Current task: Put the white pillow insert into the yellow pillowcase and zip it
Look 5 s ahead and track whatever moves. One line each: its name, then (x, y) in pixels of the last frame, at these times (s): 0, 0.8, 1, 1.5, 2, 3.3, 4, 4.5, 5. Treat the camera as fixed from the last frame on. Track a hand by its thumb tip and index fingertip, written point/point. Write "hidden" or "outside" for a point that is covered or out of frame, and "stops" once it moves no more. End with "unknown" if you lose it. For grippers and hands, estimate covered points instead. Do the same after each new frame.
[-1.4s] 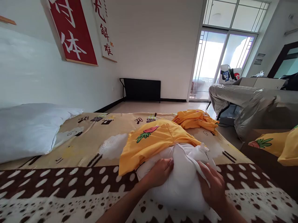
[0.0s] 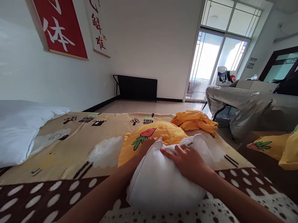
white pillow insert: (165, 173) (167, 170) (170, 168) (188, 159) (183, 163) (205, 154) (204, 151) (218, 153) (222, 156)
yellow pillowcase with carrot print: hidden (150, 135) (156, 135) (169, 128) (164, 130) (166, 123) (175, 116) (179, 113) (186, 118)
right hand: (177, 158)/(162, 149) (169, 145)/(168, 146) (176, 144)/(174, 143) (195, 138)/(190, 132) (186, 139)/(183, 138) (198, 155)/(198, 135) (205, 137)/(206, 127) (201, 149)/(196, 137) (196, 141)/(196, 139)

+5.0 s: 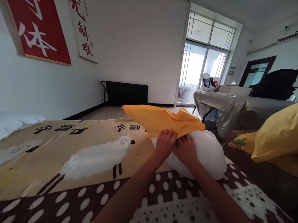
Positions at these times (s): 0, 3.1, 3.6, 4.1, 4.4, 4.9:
white pillow insert: (198, 155) (176, 178) (168, 187) (158, 183) (156, 187) (160, 181)
yellow pillowcase with carrot print: (165, 121) (160, 141) (156, 145) (145, 140) (152, 139) (151, 141)
left hand: (173, 137)/(174, 138) (147, 172)/(155, 163) (154, 175)/(155, 181) (137, 169)/(142, 170) (137, 173)/(141, 172) (138, 178)/(144, 178)

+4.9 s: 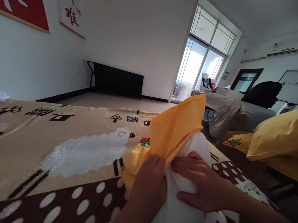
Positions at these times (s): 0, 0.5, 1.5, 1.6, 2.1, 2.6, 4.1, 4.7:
white pillow insert: (186, 180) (191, 176) (198, 195) (195, 194) (192, 162) (169, 182) (173, 150) (156, 141)
yellow pillowcase with carrot print: (170, 135) (168, 144) (177, 145) (176, 145) (167, 146) (158, 140) (152, 136) (162, 114)
left hand: (157, 176)/(164, 176) (168, 187)/(176, 188) (168, 186)/(174, 190) (170, 184)/(174, 190) (172, 196)/(180, 195) (137, 186)/(139, 187) (152, 169)/(149, 178) (122, 158)/(122, 158)
right hand: (181, 195)/(173, 172) (164, 170)/(163, 164) outside outside/(197, 212) (178, 183)/(173, 182) (186, 179)/(176, 163) (168, 175)/(158, 167) (139, 167)/(142, 171)

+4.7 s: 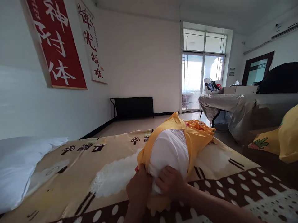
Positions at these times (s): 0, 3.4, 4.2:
white pillow insert: (169, 155) (183, 164) (162, 177)
yellow pillowcase with carrot print: (170, 129) (157, 161) (178, 144)
left hand: (145, 174)/(145, 174) (164, 181)/(169, 188) (121, 185)/(123, 189)
right hand: (158, 180)/(161, 183) (146, 201)/(146, 191) (200, 136)/(199, 137)

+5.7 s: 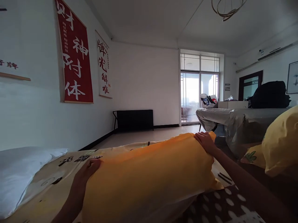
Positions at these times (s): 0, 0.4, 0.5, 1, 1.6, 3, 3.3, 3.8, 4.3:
white pillow insert: (161, 212) (164, 208) (166, 207) (171, 202) (162, 214) (132, 165) (139, 174) (147, 165) (151, 161)
yellow pillowcase with carrot print: (151, 173) (147, 178) (143, 174) (158, 168) (150, 173) (153, 185) (157, 197) (161, 192) (167, 181)
left hand: (99, 159)/(99, 165) (80, 135)/(76, 138) unknown
right hand: (195, 135)/(196, 139) (182, 144)/(181, 145) (193, 133)/(191, 133) (211, 123)/(213, 129) (192, 170)/(178, 161) (193, 146)/(190, 146) (181, 149)/(180, 147) (139, 190)/(143, 184) (141, 169)/(143, 172)

